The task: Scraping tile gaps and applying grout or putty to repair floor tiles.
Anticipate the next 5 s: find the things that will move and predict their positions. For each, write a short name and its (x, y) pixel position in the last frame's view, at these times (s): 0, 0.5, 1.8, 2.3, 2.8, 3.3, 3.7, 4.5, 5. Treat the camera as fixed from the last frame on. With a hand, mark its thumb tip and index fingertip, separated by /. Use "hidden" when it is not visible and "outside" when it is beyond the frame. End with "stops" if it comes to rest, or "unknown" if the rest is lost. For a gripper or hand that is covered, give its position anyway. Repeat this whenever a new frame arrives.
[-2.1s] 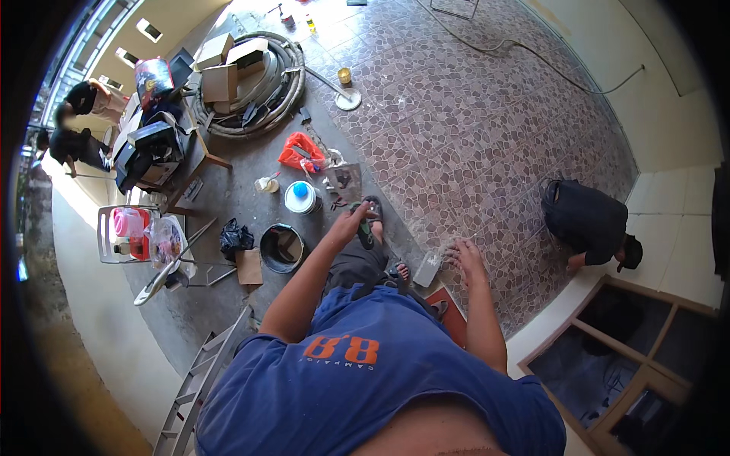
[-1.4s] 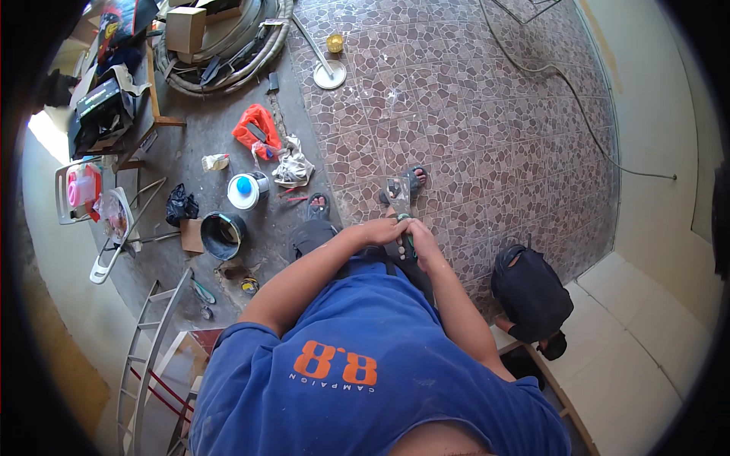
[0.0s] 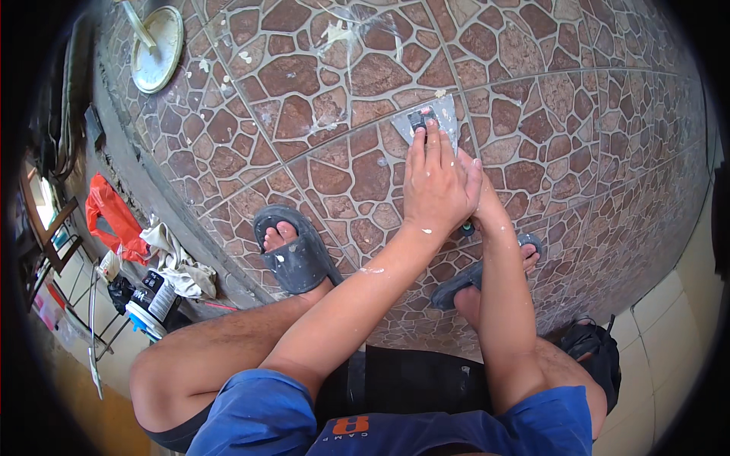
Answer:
metal putty knife with green and black handle: (443, 163) (379, 102) (389, 80) (432, 31) (411, 43) (418, 63) (409, 72) (402, 71) (395, 70)
left hand: (473, 165)/(439, 133) (385, 74)/(366, 64) (388, 31)/(361, 45) (438, 47)/(394, 9) (405, 61)/(370, 42) (405, 80)/(376, 55) (398, 96)/(366, 59) (389, 93)/(363, 56) (380, 94)/(355, 56)
right hand: (445, 162)/(437, 147) (376, 88)/(367, 91) (390, 43)/(383, 74) (421, 24)/(451, 34) (413, 41)/(425, 46) (399, 58)/(430, 69) (396, 66)/(426, 82) (382, 59)/(411, 80) (375, 63)/(404, 84)

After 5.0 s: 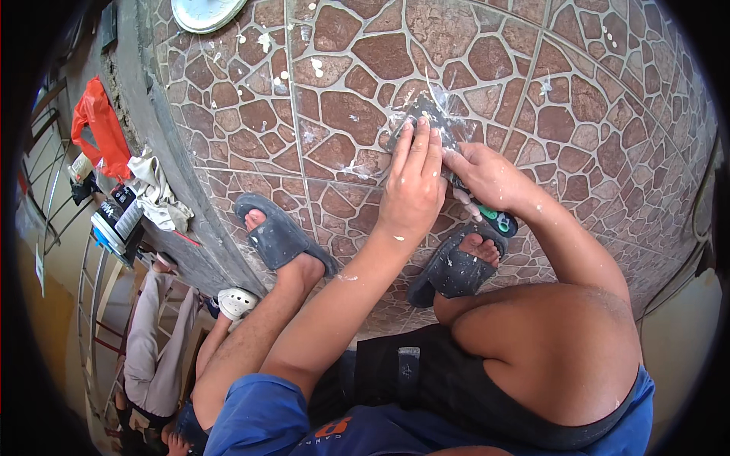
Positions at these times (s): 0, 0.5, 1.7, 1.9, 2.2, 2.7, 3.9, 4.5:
metal putty knife with green and black handle: (454, 166) (463, 181) (470, 177) (470, 182) (459, 170) (458, 169) (472, 170) (444, 184)
left hand: (429, 174)/(433, 133) (438, 189)/(439, 148) (445, 182)/(451, 141) (447, 186)/(456, 149) (435, 175)/(445, 139) (430, 172)/(441, 136) (443, 174)/(440, 136) (416, 174)/(437, 149)
right hand: (444, 151)/(453, 176) (451, 167)/(466, 189) (462, 163)/(471, 188) (462, 164)/(468, 186) (451, 157)/(459, 185) (450, 155)/(455, 183) (453, 156)/(470, 179) (438, 168)/(430, 186)

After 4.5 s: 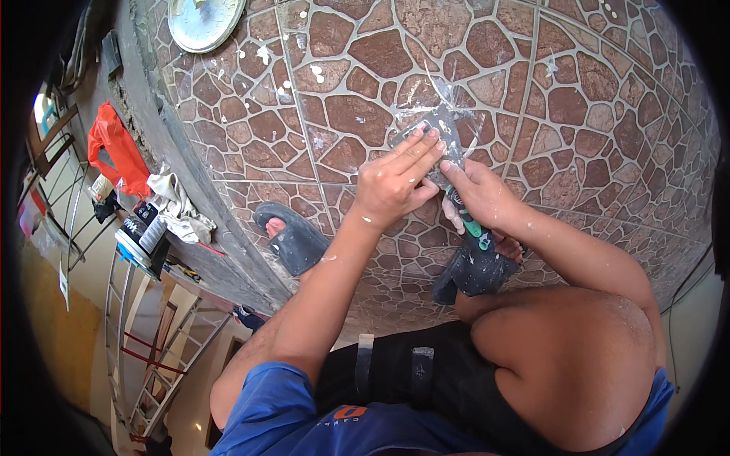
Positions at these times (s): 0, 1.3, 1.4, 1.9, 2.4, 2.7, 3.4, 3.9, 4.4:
metal putty knife with green and black handle: (453, 180) (382, 131) (380, 129) (384, 128) (381, 127) (378, 129) (378, 120) (380, 135) (384, 137)
left hand: (424, 172)/(442, 145) (352, 136)/(350, 99) (350, 132)/(348, 96) (354, 136)/(348, 100) (353, 133)/(350, 96) (351, 131)/(348, 95) (351, 124)/(343, 86) (353, 143)/(342, 105) (358, 148)/(348, 110)
right hand: (445, 164)/(439, 184) (364, 124)/(373, 135) (365, 122)/(377, 134) (364, 122)/(374, 138) (362, 117)/(371, 135) (359, 117)/(367, 135) (355, 109)/(368, 127) (355, 125)/(375, 137) (362, 125)/(383, 136)

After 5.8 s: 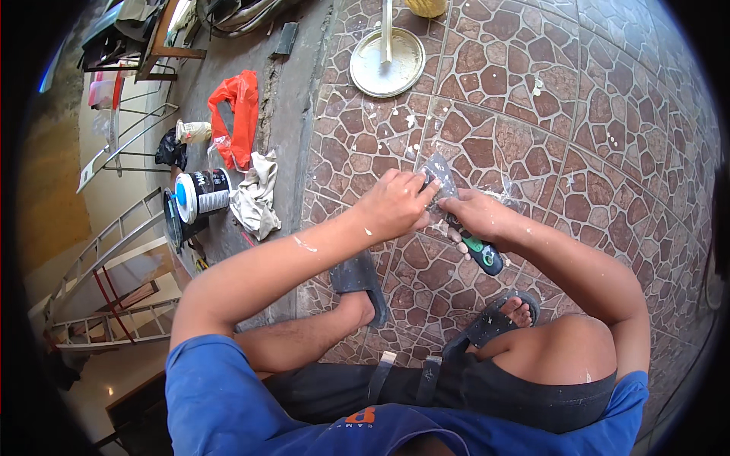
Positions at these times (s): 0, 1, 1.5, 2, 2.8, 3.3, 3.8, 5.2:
metal putty knife with green and black handle: (456, 215) (400, 195) (400, 189) (410, 197) (410, 192) (411, 192) (411, 191) (411, 162)
left hand: (420, 215)/(433, 183) (392, 178)/(411, 163) (396, 179)/(418, 158) (398, 183)/(422, 164) (401, 179)/(424, 158) (402, 179)/(428, 158) (400, 177)/(423, 155) (401, 155)/(421, 129)
right hand: (445, 203)/(446, 219) (398, 178)/(398, 174) (397, 174)/(392, 177) (407, 179)/(402, 185) (407, 175)/(401, 182) (409, 175)/(402, 181) (409, 175)/(402, 177) (401, 145)/(398, 152)

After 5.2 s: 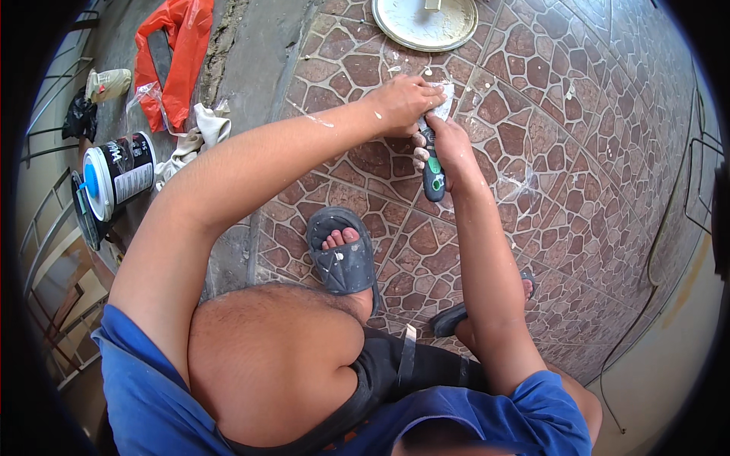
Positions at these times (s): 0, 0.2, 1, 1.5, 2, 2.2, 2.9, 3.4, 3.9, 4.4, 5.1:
metal putty knife with green and black handle: (430, 137) (433, 143) (443, 148) (448, 136) (426, 137) (427, 132) (426, 124) (372, 193) (379, 171) (382, 168) (383, 174)
left hand: (410, 124)/(442, 99) (412, 128)/(444, 103) (423, 139)/(444, 109) (427, 129)/(445, 98) (408, 130)/(431, 95) (408, 126)/(432, 91) (407, 119)/(431, 82) (366, 176)/(383, 153) (371, 152)/(394, 133) (366, 151)/(396, 127) (365, 160)/(392, 130)
right hand: (429, 116)/(420, 123) (431, 120)/(423, 125) (439, 123)/(432, 134) (440, 115)/(433, 128) (420, 113)/(409, 124) (421, 112)/(411, 124) (417, 105)/(411, 118) (370, 180)/(365, 173) (379, 150)/(368, 152) (383, 147)/(371, 151) (378, 156)/(368, 159)

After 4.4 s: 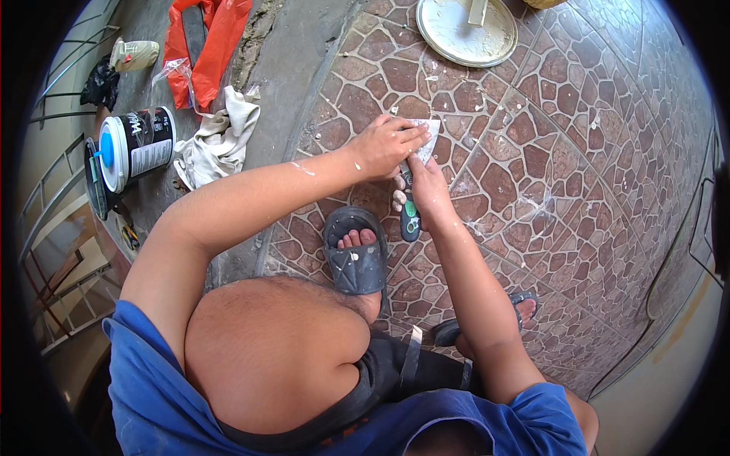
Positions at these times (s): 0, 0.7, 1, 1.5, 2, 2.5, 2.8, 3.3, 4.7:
metal putty knife with green and black handle: (409, 174) (410, 180) (412, 178) (420, 179) (423, 178) (407, 183) (395, 175) (400, 162) (411, 194)
left hand: (396, 155)/(428, 136) (393, 164)/(424, 139) (392, 167)/(424, 138) (398, 169)/(427, 138) (401, 168)/(426, 136) (390, 171)/(411, 141) (382, 163)/(399, 134) (386, 149)/(403, 120) (401, 171)/(423, 151)
right hand: (414, 154)/(400, 156) (408, 162)/(396, 163) (412, 157)/(398, 161) (416, 159)/(404, 163) (419, 158)/(410, 163) (404, 163)/(397, 163) (389, 157)/(383, 160) (393, 146)/(385, 152) (411, 177)/(402, 176)

